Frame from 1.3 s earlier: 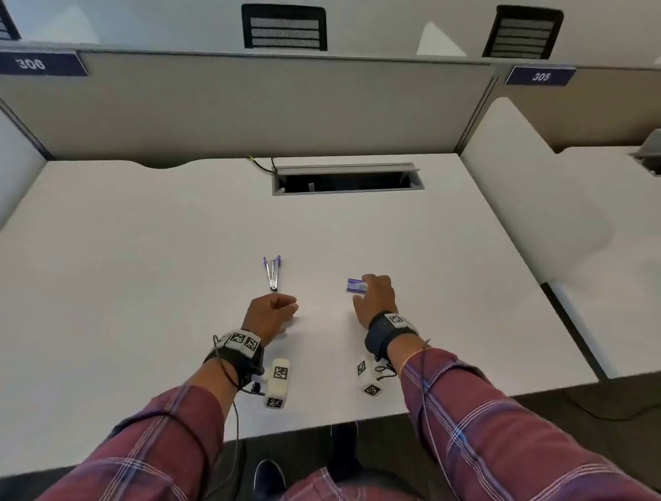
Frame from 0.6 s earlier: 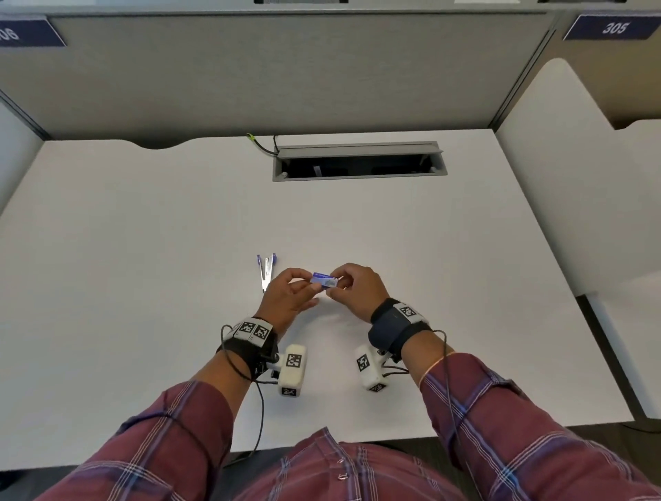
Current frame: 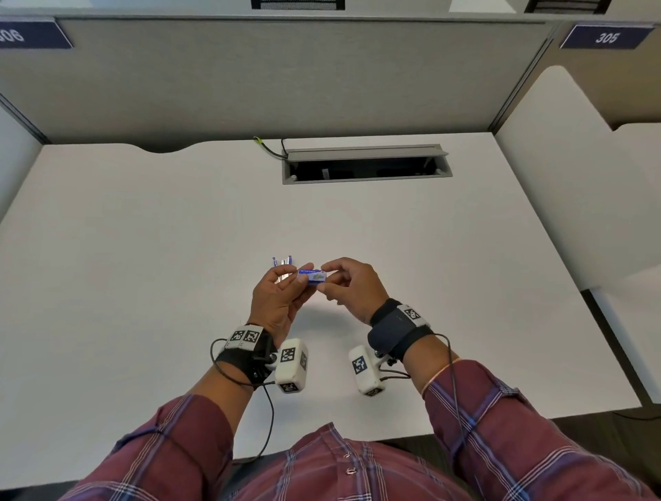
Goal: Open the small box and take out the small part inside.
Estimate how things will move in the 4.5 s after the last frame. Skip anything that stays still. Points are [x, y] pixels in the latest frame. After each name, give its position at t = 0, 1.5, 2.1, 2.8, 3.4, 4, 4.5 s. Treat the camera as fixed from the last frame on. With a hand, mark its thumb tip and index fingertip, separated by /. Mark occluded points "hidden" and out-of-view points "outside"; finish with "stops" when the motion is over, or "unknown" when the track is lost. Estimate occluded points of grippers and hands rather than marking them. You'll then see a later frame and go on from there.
small blue staple box: [313, 276] [309, 284] [307, 288] [304, 291] [302, 295] [315, 293] [315, 293]
small strip of staples: hidden hidden hidden [352, 278] [367, 301] hidden hidden
left hand: [303, 277]/[297, 272] [305, 283]/[304, 278] [304, 286]/[303, 281] [296, 290]/[294, 285] [293, 294]/[292, 288] [307, 290]/[306, 284] [312, 292]/[315, 286]
right hand: [320, 286]/[322, 272] [327, 283]/[329, 276] [324, 289]/[325, 287] [356, 283]/[357, 289] [369, 305]/[371, 309] [338, 291]/[340, 291] [335, 290]/[334, 290]

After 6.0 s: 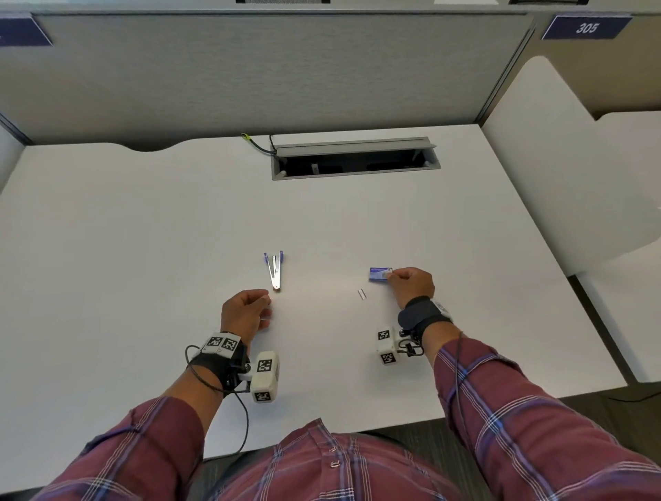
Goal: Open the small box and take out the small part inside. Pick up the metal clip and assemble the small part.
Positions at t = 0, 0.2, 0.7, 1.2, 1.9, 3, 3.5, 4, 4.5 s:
metal stapler with blue tips: [275, 271] [275, 271] [275, 271] [267, 262] [245, 277] [274, 310] [274, 302] [267, 286] [262, 299]
left hand: [265, 301]/[268, 296] [266, 304]/[268, 299] [262, 300]/[266, 295] [242, 296]/[244, 293] [249, 279]/[256, 278] [277, 292]/[276, 297] [254, 288]/[259, 281] [259, 280]/[267, 277] [265, 280]/[273, 279]
right hand: [386, 272]/[388, 276] [388, 273]/[390, 279] [350, 267]/[355, 271] [265, 273]/[279, 259] [249, 280]/[264, 261] [278, 298]/[280, 289] [289, 288]/[294, 280] [288, 297]/[296, 286] [336, 285]/[340, 289]

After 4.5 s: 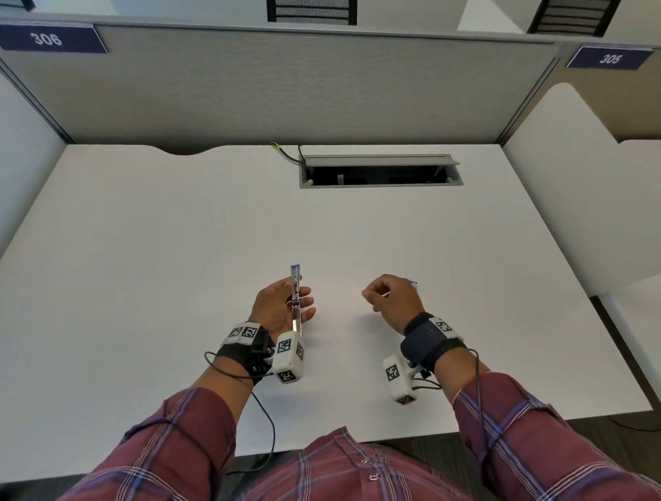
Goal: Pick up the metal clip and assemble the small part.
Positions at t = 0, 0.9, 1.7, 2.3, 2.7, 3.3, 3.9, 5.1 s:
metal stapler with blue tips: [296, 301] [316, 310] [328, 310] [329, 313] [326, 304] [328, 305] [327, 309] [324, 300]
left hand: [296, 283]/[303, 283] [318, 293]/[328, 293] [328, 301]/[341, 295] [328, 309]/[342, 301] [324, 297]/[338, 291] [326, 300]/[342, 293] [325, 303]/[338, 298] [322, 292]/[338, 286]
right hand: [365, 292]/[369, 296] [380, 304]/[386, 306] [338, 282]/[334, 284] [338, 295]/[333, 297] [335, 288]/[333, 286] [338, 281]/[334, 277] [332, 294]/[331, 298] [335, 286]/[329, 271]

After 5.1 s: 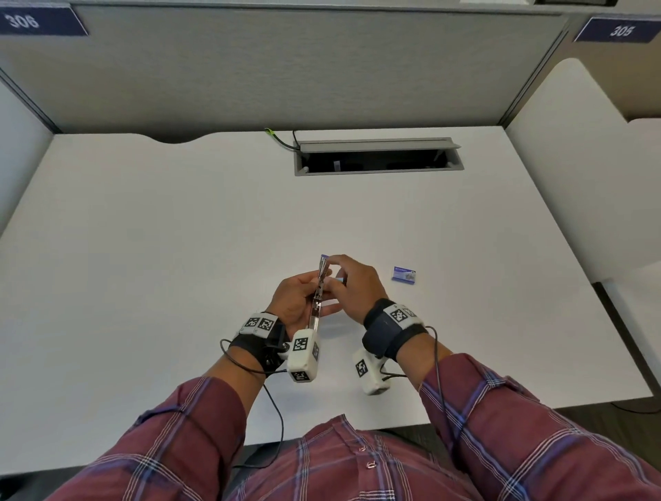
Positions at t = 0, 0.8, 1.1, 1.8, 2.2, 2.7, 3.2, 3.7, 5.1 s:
left hand: [317, 282]/[333, 277] [316, 285]/[329, 281] [322, 284]/[332, 278] [312, 290]/[324, 277] [314, 298]/[331, 282] [318, 301]/[334, 285] [318, 297]/[335, 281] [317, 298]/[333, 285] [323, 287]/[337, 281]
right hand: [330, 277]/[324, 261] [324, 283]/[317, 285] [319, 289]/[314, 291] [336, 271]/[331, 264] [334, 272]/[329, 272] [328, 277]/[323, 276] [336, 282]/[324, 282] [350, 275]/[337, 272] [323, 281]/[322, 279]

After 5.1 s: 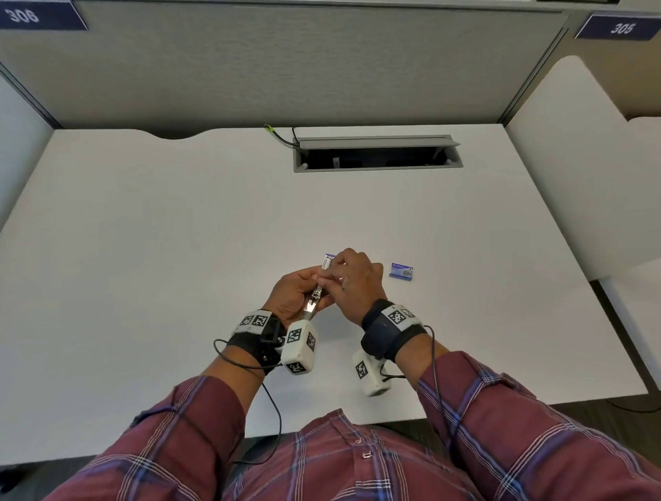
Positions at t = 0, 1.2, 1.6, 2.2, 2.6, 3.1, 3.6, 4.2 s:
metal stapler with blue tips: [318, 289] [322, 294] [316, 291] [305, 278] [323, 275] [337, 283] [337, 284] [338, 263]
left hand: [320, 282]/[334, 276] [325, 276]/[336, 282] [314, 275]/[325, 268] [299, 275]/[307, 263] [314, 284]/[329, 271] [330, 280]/[344, 279] [338, 295]/[343, 285] [300, 293]/[296, 284]
right hand: [321, 276]/[319, 274] [336, 271]/[335, 259] [337, 278]/[336, 255] [315, 298]/[311, 286] [330, 269]/[334, 258] [337, 265]/[332, 272] [334, 270]/[334, 277] [331, 265]/[342, 262]

